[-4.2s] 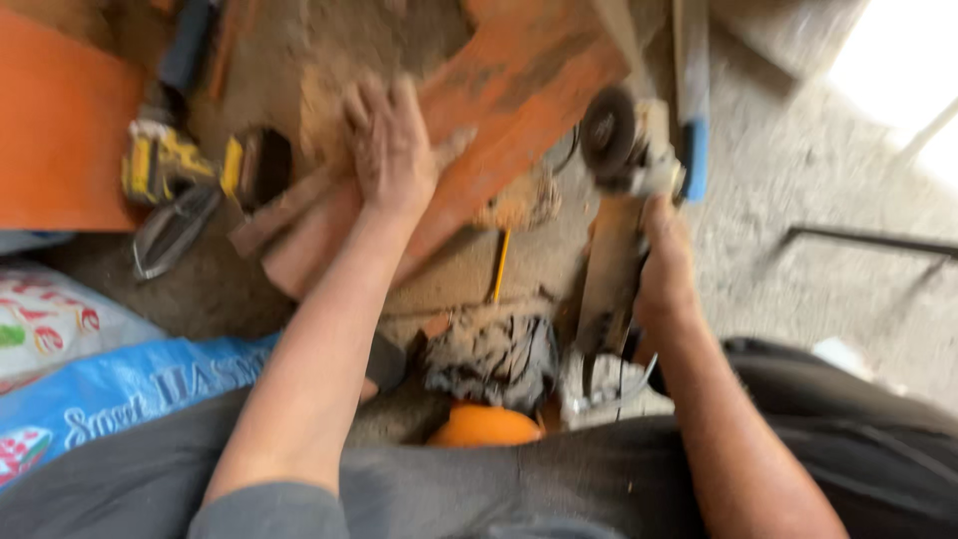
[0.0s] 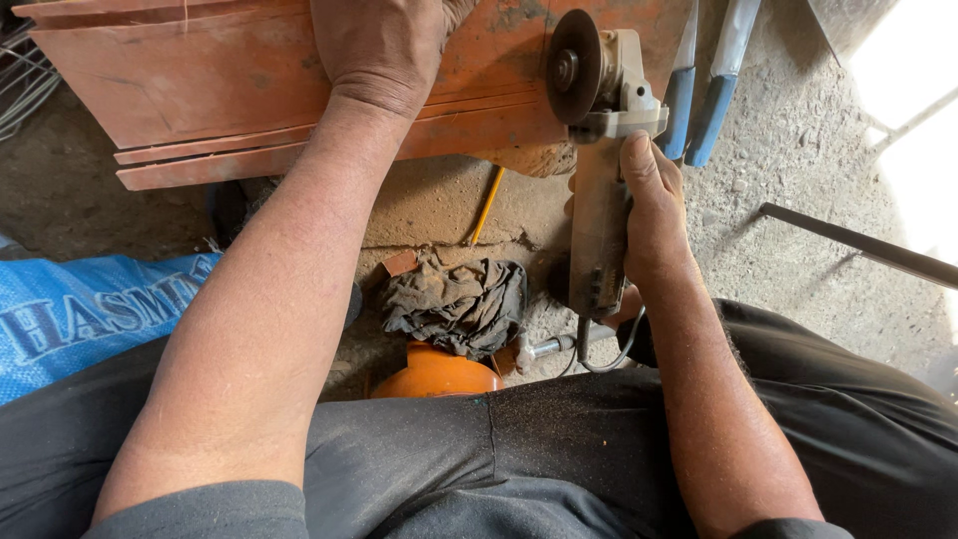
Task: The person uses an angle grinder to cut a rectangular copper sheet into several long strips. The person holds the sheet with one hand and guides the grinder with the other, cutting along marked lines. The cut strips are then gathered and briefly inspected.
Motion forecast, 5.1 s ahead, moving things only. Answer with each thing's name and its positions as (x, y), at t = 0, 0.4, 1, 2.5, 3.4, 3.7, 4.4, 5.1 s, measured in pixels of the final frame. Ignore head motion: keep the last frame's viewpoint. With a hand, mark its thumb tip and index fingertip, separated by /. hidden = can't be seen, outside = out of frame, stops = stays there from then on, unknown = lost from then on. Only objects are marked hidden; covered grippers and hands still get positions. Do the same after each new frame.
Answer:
angle grinder: (600, 162) (602, 158) (606, 154) (613, 145) (634, 155) (643, 166) (647, 178) (641, 174)
L-shaped copper-orange sheet: (427, 67) (432, 69) (440, 72) (452, 73) (433, 69) (429, 62) (426, 55) (425, 53)
right hand: (643, 135)/(592, 147) (641, 132)/(591, 145) (647, 127)/(596, 140) (654, 116)/(605, 126) (698, 133)/(626, 143) (713, 144)/(630, 157) (714, 159)/(632, 164) (706, 155)/(624, 163)

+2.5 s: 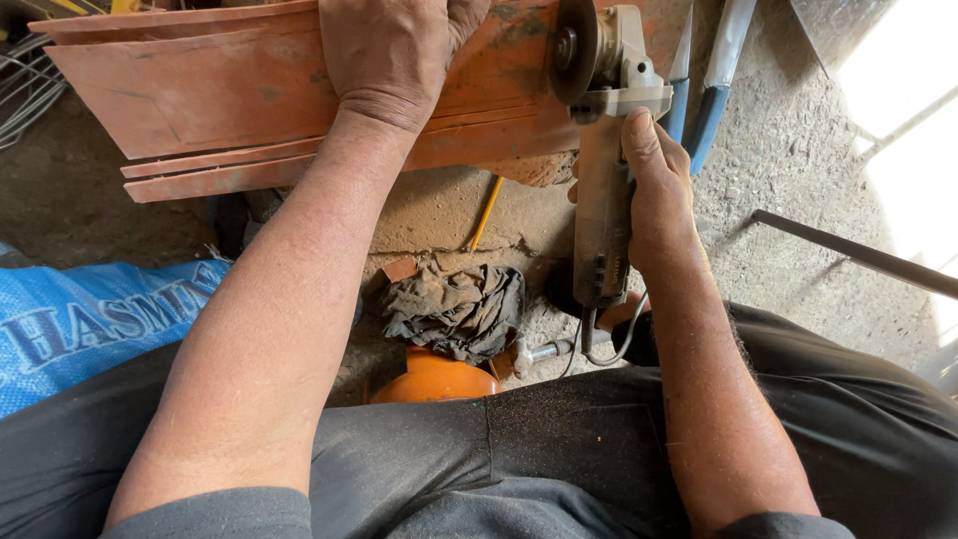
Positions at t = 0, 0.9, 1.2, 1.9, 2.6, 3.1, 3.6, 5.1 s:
angle grinder: (605, 144) (625, 153) (634, 164) (638, 176) (633, 172) (627, 171) (622, 172) (615, 173)
L-shaped copper-orange sheet: (443, 75) (424, 70) (420, 63) (418, 56) stops
left hand: outside/(428, 2) outside outside outside outside stops
right hand: (644, 113)/(596, 125) (688, 130)/(617, 142) (703, 141)/(621, 156) (704, 155)/(624, 162) (696, 152)/(616, 161) (692, 149)/(611, 160) (683, 151)/(607, 165) (672, 153)/(603, 165)

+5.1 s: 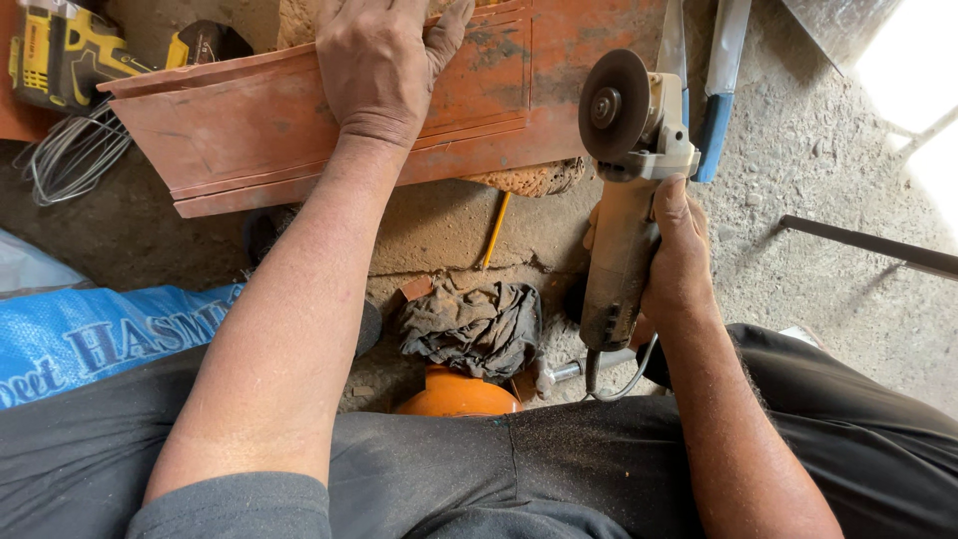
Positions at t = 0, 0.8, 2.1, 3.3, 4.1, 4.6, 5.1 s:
angle grinder: (627, 199) (627, 199) (611, 199) (611, 197) (608, 192) (609, 190) (613, 183)
L-shaped copper-orange sheet: (437, 94) (437, 93) (447, 102) (447, 103) (448, 108) (451, 109) (455, 115)
left hand: outside/(428, 2) outside (450, 15)/(419, 33) (444, 16)/(423, 46) (459, 25)/(427, 46) (469, 24)/(433, 52) (487, 19)/(449, 49)
right hand: (680, 181)/(617, 190) (677, 180)/(616, 189) (650, 172)/(604, 180) (648, 169)/(603, 180) (643, 165)/(600, 174) (643, 162)/(601, 170) (649, 160)/(608, 169)

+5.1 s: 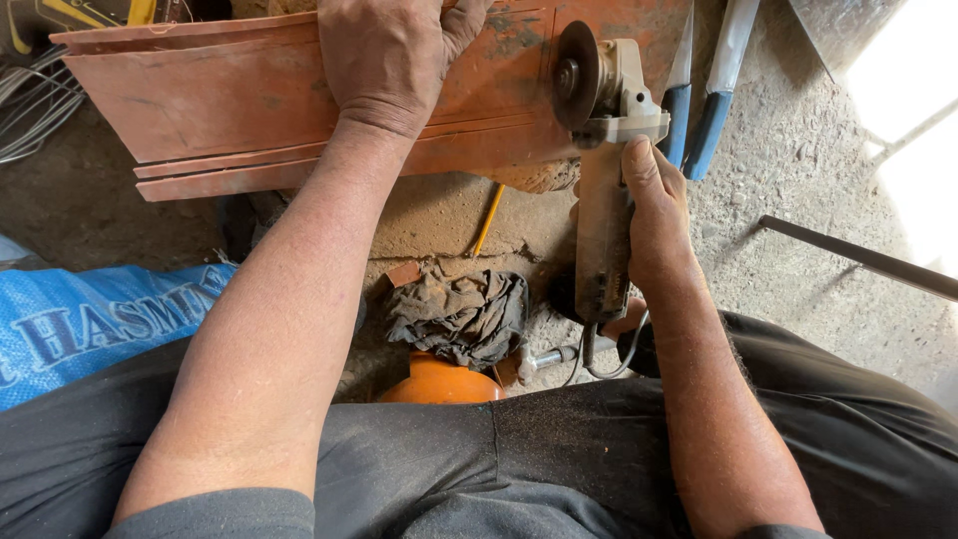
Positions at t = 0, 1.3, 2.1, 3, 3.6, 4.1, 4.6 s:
angle grinder: (605, 165) (607, 157) (558, 315) (680, 162) (711, 165) (704, 153) (638, 145)
L-shaped copper-orange sheet: (443, 87) (447, 88) (420, 257) (466, 49) (477, 55) (468, 63) (476, 54)
left hand: outside/(439, 14) outside/(451, 3) (439, 193)/(398, 202) outside (488, 17)/outside (464, 41)/(452, 11) (463, 3)/(437, 7)
right hand: (644, 140)/(599, 151) (646, 131)/(602, 141) (594, 288)/(547, 298) (770, 148)/(670, 135) (801, 157)/(700, 136) (791, 140)/(687, 127) (703, 117)/(617, 130)

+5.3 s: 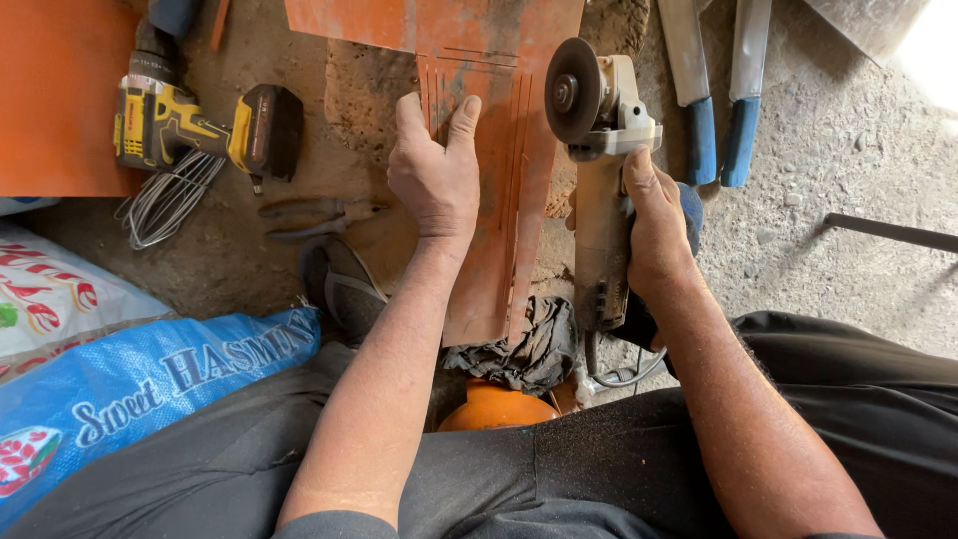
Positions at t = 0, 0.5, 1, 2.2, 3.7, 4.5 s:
angle grinder: (602, 177) (594, 176) (589, 176) (587, 172) (586, 177) (582, 180)
right hand: (642, 147)/(589, 167) (631, 144)/(578, 165) (623, 145)/(574, 167) (615, 143)/(572, 159) (623, 149)/(573, 168) (615, 150)/(567, 167)

